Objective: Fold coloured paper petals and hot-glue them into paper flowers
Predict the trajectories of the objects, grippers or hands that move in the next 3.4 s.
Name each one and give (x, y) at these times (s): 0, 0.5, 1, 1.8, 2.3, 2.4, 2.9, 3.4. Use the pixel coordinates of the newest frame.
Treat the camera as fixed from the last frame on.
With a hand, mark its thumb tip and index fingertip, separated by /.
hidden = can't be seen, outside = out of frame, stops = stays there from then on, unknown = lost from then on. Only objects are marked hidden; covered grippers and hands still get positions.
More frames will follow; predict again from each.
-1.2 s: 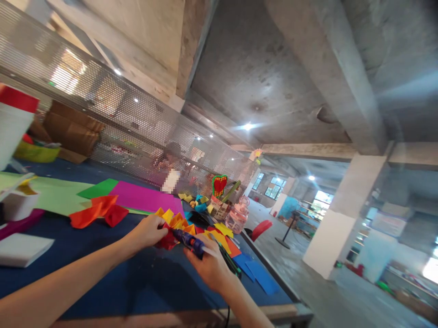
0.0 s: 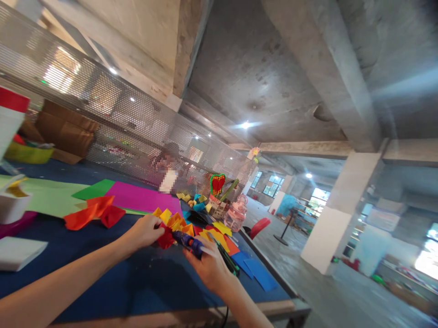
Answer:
blue hot glue gun: (190, 242) (190, 244) (243, 240) (263, 257) (267, 257) stops
red and yellow folded paper flower: (167, 235) (167, 234) (168, 232) (166, 234) (165, 227) (165, 226) (166, 228) (165, 232)
left hand: (162, 231)/(158, 238) (161, 230)/(156, 236) (163, 230)/(158, 235) (165, 229)/(158, 236) (165, 224)/(163, 232) (165, 223)/(163, 230) (168, 223)/(166, 225) (167, 227)/(167, 230)
right hand: (186, 252)/(184, 244) (187, 253)/(187, 246) (238, 241)/(237, 238) (264, 262)/(269, 263) (173, 230)/(172, 225) (169, 228)/(167, 224) (173, 230)/(166, 221) (171, 228)/(169, 233)

